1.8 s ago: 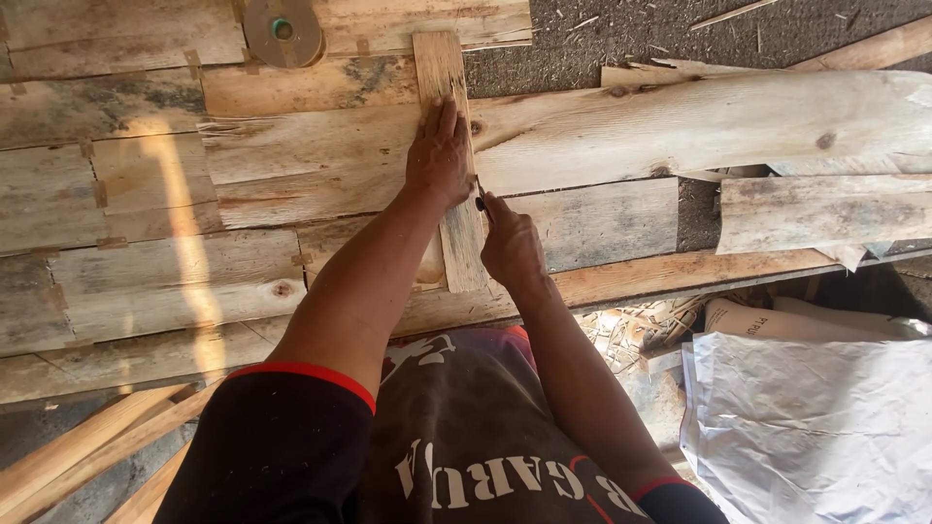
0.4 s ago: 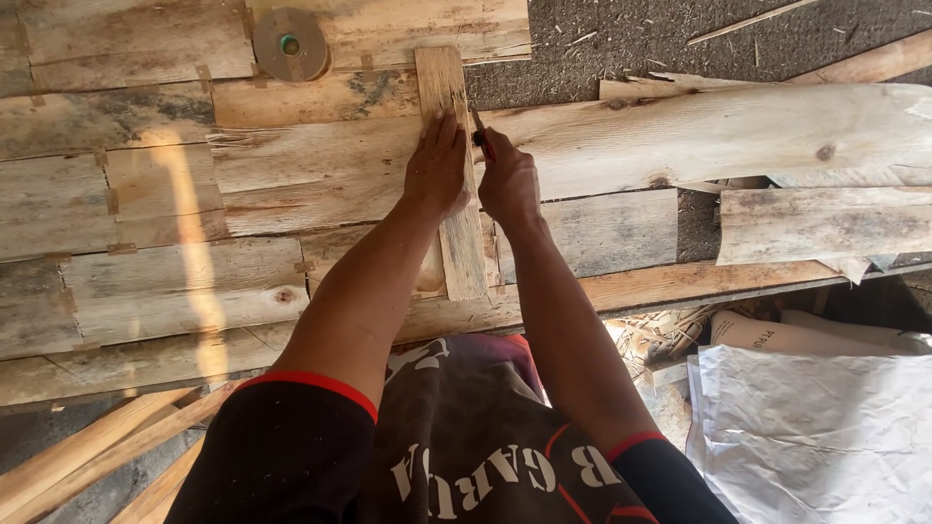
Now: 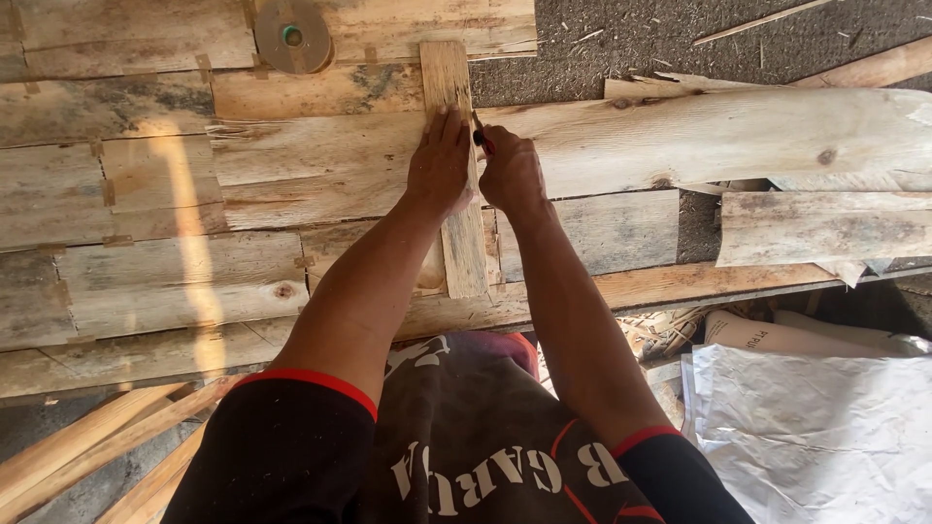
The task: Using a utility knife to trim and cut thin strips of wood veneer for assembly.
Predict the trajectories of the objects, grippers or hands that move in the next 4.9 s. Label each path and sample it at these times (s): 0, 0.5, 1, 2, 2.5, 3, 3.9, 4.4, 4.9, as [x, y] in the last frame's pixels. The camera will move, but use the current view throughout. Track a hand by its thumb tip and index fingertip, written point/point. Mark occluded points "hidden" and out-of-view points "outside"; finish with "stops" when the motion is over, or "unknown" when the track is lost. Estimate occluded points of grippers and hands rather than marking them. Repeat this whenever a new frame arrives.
red utility knife: [482, 138] [481, 160] [485, 196] [489, 227] [498, 215] [484, 132] [500, 136] [484, 133] [488, 181]
right hand: [489, 152]/[479, 130] [492, 182]/[482, 163] [498, 217]/[490, 192] [499, 243]/[494, 222] [506, 226]/[501, 211] [492, 146]/[483, 128] [508, 153]/[498, 140] [491, 151]/[485, 130] [497, 200]/[489, 179]

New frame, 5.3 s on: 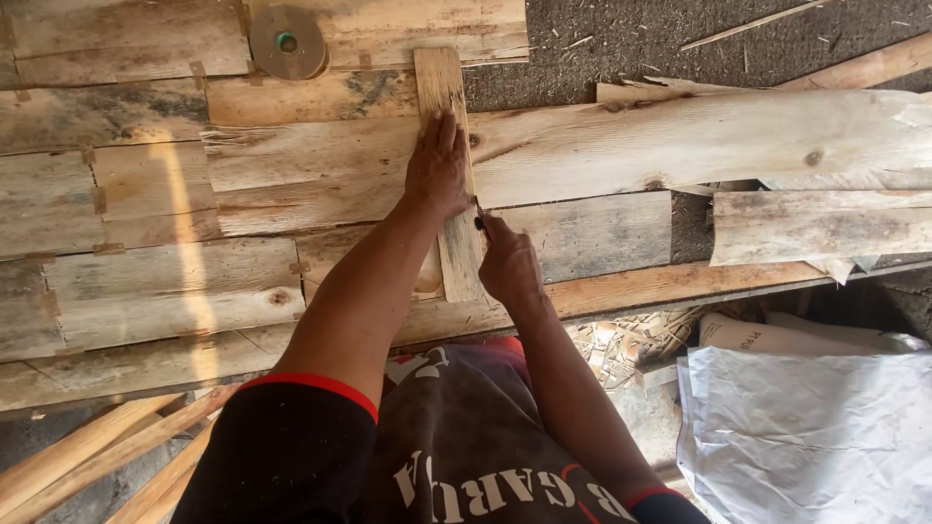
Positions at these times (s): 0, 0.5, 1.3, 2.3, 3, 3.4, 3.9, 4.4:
red utility knife: [481, 220] [484, 233] [503, 230] [716, 197] [513, 131] [504, 134] stops
wooden straightedge slat: [454, 178] [455, 177] [458, 166] [709, 101] [689, 121] stops
left hand: [464, 186]/[455, 121] [468, 196]/[456, 122] [469, 180]/[453, 108] [231, 200]/[201, 188] [221, 188]/[213, 195] [213, 193]/[201, 194] [196, 187]/[179, 190] [232, 180]/[210, 181]
right hand: [491, 237]/[484, 217] [495, 249]/[488, 229] [443, 278]/[494, 227] [646, 214]/[698, 190] [501, 158]/[499, 135] [492, 161]/[490, 138] [493, 163]/[488, 147] [491, 166]/[489, 149]

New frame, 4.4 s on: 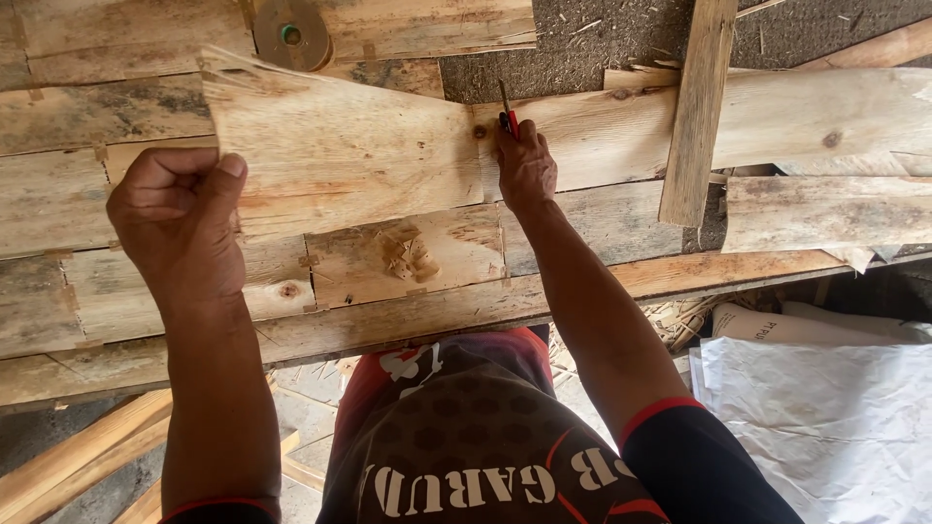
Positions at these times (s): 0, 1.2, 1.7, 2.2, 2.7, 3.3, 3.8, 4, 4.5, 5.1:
red utility knife: [510, 121] [514, 119] [512, 125] [483, 140] [481, 145] [481, 157] [476, 165] [477, 181] [483, 200] [486, 209]
left hand: [239, 160]/[217, 160] [442, 165]/[445, 127] [469, 175]/[465, 130] [469, 174]/[466, 130] [463, 171]/[472, 137] [461, 167]/[470, 136] [464, 160]/[466, 141] stops
right hand: [498, 150]/[496, 133] [499, 157]/[498, 120] [512, 157]/[496, 128] [491, 173]/[493, 131] [501, 180]/[487, 134] [493, 183]/[483, 153] [484, 186]/[477, 164] [487, 204]/[481, 175] [495, 227]/[487, 191] [497, 235]/[489, 207]

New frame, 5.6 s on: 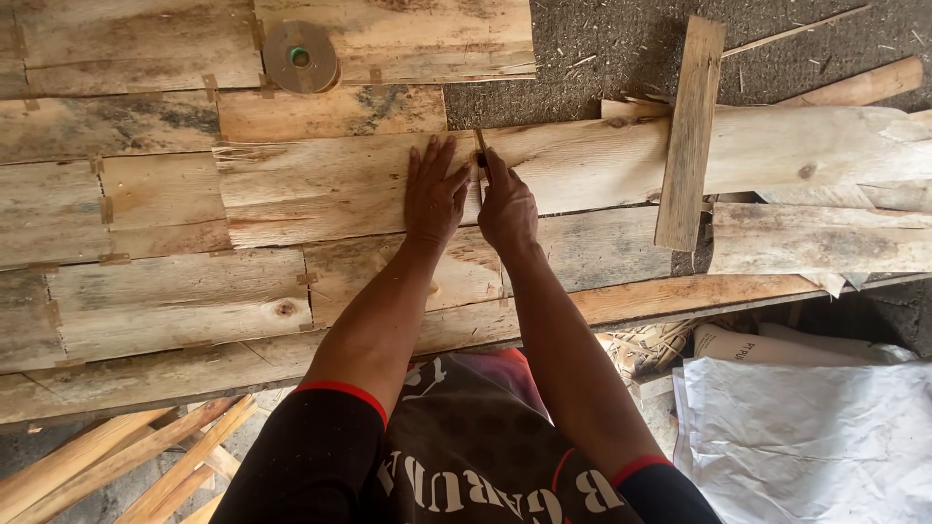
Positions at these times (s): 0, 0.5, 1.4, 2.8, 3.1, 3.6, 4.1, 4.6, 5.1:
red utility knife: [484, 157] [480, 158] [484, 191] [693, 287] [733, 286] [740, 261] [762, 241] [773, 196] [748, 232]
long pale knotty veneer sheet: [722, 150] [722, 150] [722, 150] [722, 150] [766, 149] [754, 149] [785, 132] [789, 98] [788, 102]
mottled veneer sheet: [823, 237] [823, 237] [823, 237] [823, 237] [823, 237] [842, 230] [861, 201] [870, 162] [895, 176]
left hand: [468, 178]/[471, 164] [467, 178]/[471, 165] [470, 175]/[471, 168] [504, 173]/[494, 147] [526, 151]/[506, 141] [530, 147]/[515, 135] [578, 141]/[563, 124] [582, 100]/[573, 82] [576, 137]/[557, 132]
right hand: [495, 182]/[490, 150] [491, 180]/[481, 152] [502, 229]/[489, 188] [680, 276]/[692, 272] [731, 273]/[748, 280] [738, 244]/[746, 248] [760, 227]/[770, 230] [768, 188]/[785, 186] [742, 235]/[767, 233]

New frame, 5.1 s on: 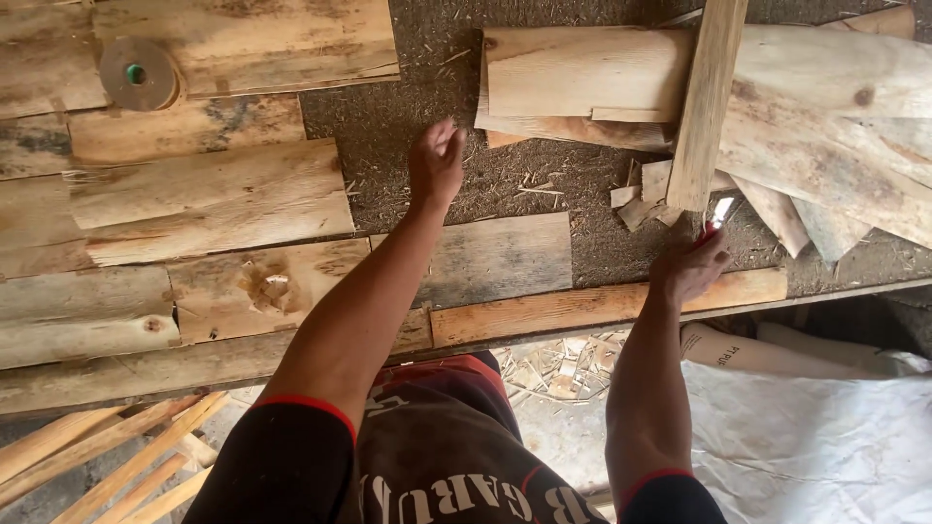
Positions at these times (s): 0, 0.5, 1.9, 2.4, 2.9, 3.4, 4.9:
red utility knife: [711, 227] [677, 227] [682, 258] [694, 246] [681, 274] stops
short pale veneer piece: [210, 202] [210, 202] [210, 202] [210, 202] [210, 202] [218, 208] [279, 205]
long pale knotty veneer sheet: [750, 67] [758, 70] [750, 48] [764, 59] stops
left hand: [463, 127]/[451, 120] [513, 88]/[491, 111] [569, 99]/[552, 81] [631, 108]/[601, 80] [298, 260]/[283, 244] [189, 301]/[179, 292] [311, 258]/[307, 246]
right hand: [694, 231]/[726, 229] [702, 219]/[742, 220] [823, 186]/[833, 188] [673, 252]/[717, 240] [571, 205]/[573, 193] [357, 201]/[365, 183] [421, 307]/[420, 299]

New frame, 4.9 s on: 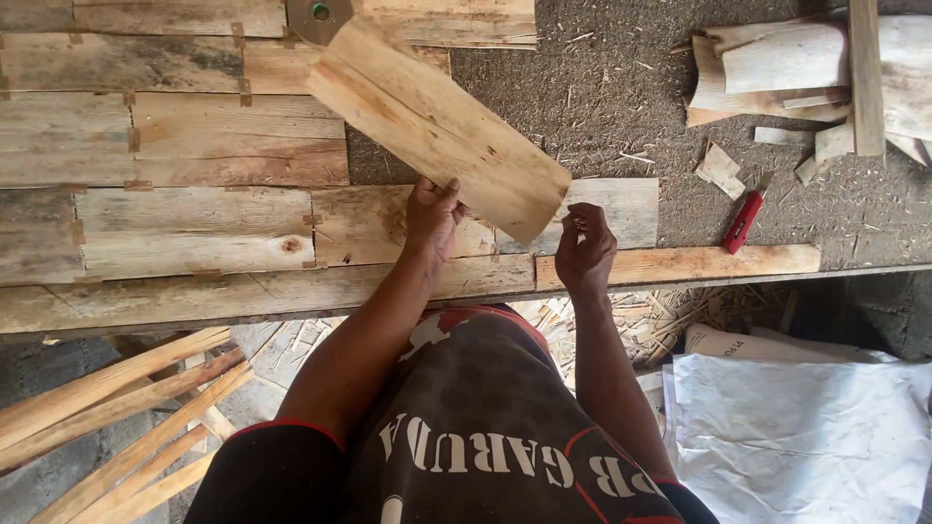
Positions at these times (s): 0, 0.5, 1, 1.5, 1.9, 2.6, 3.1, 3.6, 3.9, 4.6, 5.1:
short pale veneer piece: [440, 130] [431, 102] [513, 129] [516, 122] [487, 100] [506, 111] [480, 78] [441, 89] [477, 93] [488, 119] [488, 134]
left hand: [457, 181]/[452, 172] [431, 157]/[427, 136] [461, 150]/[473, 122] [370, 60]/[352, 38] [376, 126]/[373, 119] [387, 102]/[349, 61] [431, 113]/[429, 103] [443, 139]/[436, 130] [382, 131]/[380, 130] [350, 194]/[359, 173] [348, 200]/[366, 167]
right hand: [573, 217]/[573, 210] [620, 217]/[633, 199] [618, 107]/[661, 56] [640, 92]/[649, 76] [612, 108]/[609, 101] [625, 84]/[628, 69] [655, 49]/[676, 15] [564, 166]/[553, 159] [592, 148]/[588, 139] [589, 116]/[589, 104] [581, 124]/[578, 115]

